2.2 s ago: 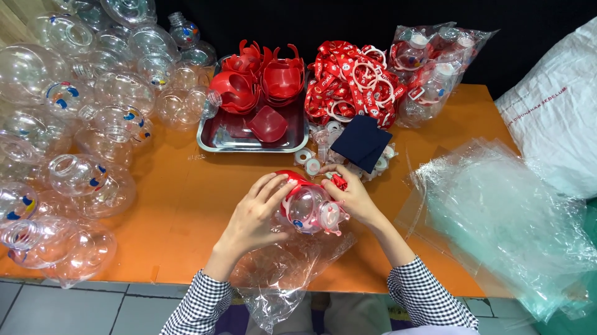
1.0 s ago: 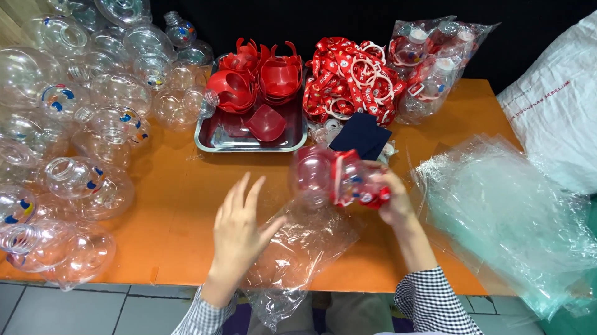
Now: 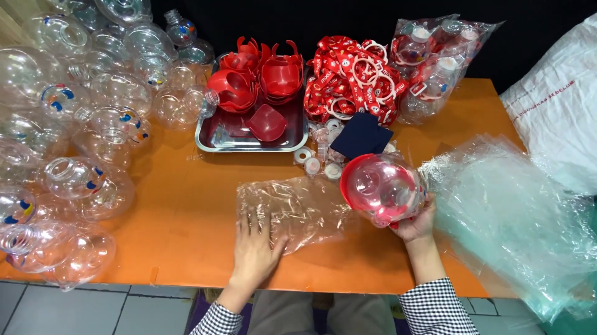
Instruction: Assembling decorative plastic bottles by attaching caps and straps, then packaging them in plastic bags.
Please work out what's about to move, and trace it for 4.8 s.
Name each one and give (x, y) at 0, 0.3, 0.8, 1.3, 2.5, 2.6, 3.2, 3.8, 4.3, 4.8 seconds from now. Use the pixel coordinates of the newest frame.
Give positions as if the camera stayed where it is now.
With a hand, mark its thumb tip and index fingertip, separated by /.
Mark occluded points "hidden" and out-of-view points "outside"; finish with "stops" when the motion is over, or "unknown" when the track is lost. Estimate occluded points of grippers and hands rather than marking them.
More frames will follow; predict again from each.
clear bottle with red base and strap: (384, 189) (383, 202) (357, 231) (346, 220) (344, 225) (344, 225) (343, 225) (347, 219) stops
clear plastic bag: (297, 213) (314, 224) (308, 219) (299, 216) (293, 218) (293, 218) (300, 223) (303, 223) (303, 222) (303, 227)
left hand: (287, 236)/(268, 210) (299, 247)/(284, 214) (270, 219)/(249, 205) (254, 228)/(248, 232) (253, 184)/(248, 180) (265, 175)/(259, 171) (267, 180)/(264, 182) (271, 185)/(266, 183) (264, 205)/(264, 209) (260, 210)/(259, 201)
right hand: (423, 191)/(401, 175) (412, 194)/(394, 187) (393, 203)/(399, 216) (381, 199)/(383, 209) (380, 202)/(368, 207) (380, 202)/(367, 206) (378, 202)/(370, 211) (384, 201)/(375, 207) stops

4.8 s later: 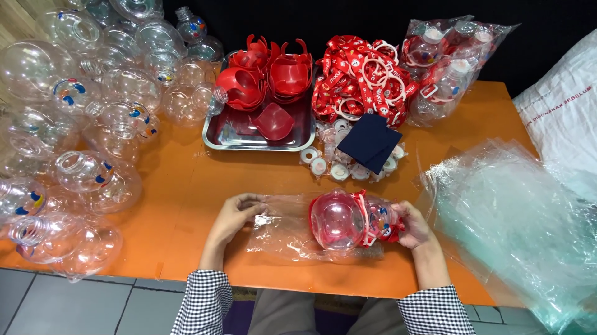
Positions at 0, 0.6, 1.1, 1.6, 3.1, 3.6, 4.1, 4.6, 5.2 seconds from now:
clear bottle with red base and strap: (354, 221) (355, 218) (355, 215) (355, 215) (391, 200) (379, 208) (371, 207) (363, 207) (362, 202)
clear plastic bag: (308, 227) (308, 227) (309, 225) (308, 224) (286, 213) (277, 213) (270, 210) (271, 219) (271, 213)
left hand: (266, 209)/(265, 200) (263, 232)/(255, 214) (253, 241)/(244, 230) (241, 244)/(238, 241) (348, 221)/(329, 206) (326, 211)/(321, 210) (322, 195)/(319, 195) (321, 198)/(319, 198) (325, 202)/(324, 202)
right hand: (391, 203)/(380, 207) (391, 202)/(379, 205) (394, 201)/(382, 204) (395, 203)/(382, 206) (438, 192)/(421, 190) (424, 200)/(413, 198) (412, 198)/(400, 197) (403, 197)/(390, 198) (404, 195)/(389, 191)

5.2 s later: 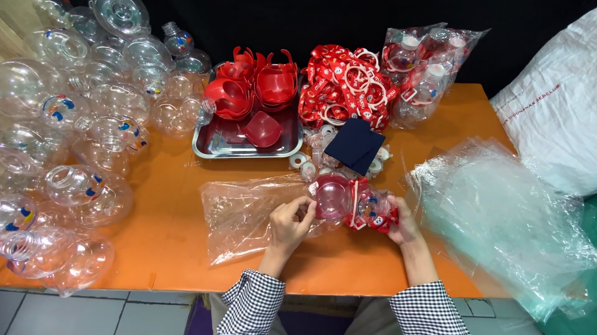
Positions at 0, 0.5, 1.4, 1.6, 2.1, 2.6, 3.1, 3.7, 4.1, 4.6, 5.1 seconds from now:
clear plastic bag: (261, 216) (257, 210) (244, 227) (241, 227) (249, 227) (254, 211) (257, 213) (258, 223) (257, 229) (256, 225) (257, 230)
left hand: (313, 203)/(313, 203) (321, 206)/(320, 204) (302, 177)/(295, 177) (300, 191)/(291, 185) (300, 188)/(300, 187) (305, 182)/(306, 180) (299, 194)/(308, 176) (307, 219)/(297, 214) (312, 231)/(300, 230) (308, 224)/(304, 223) (300, 227)/(298, 216)

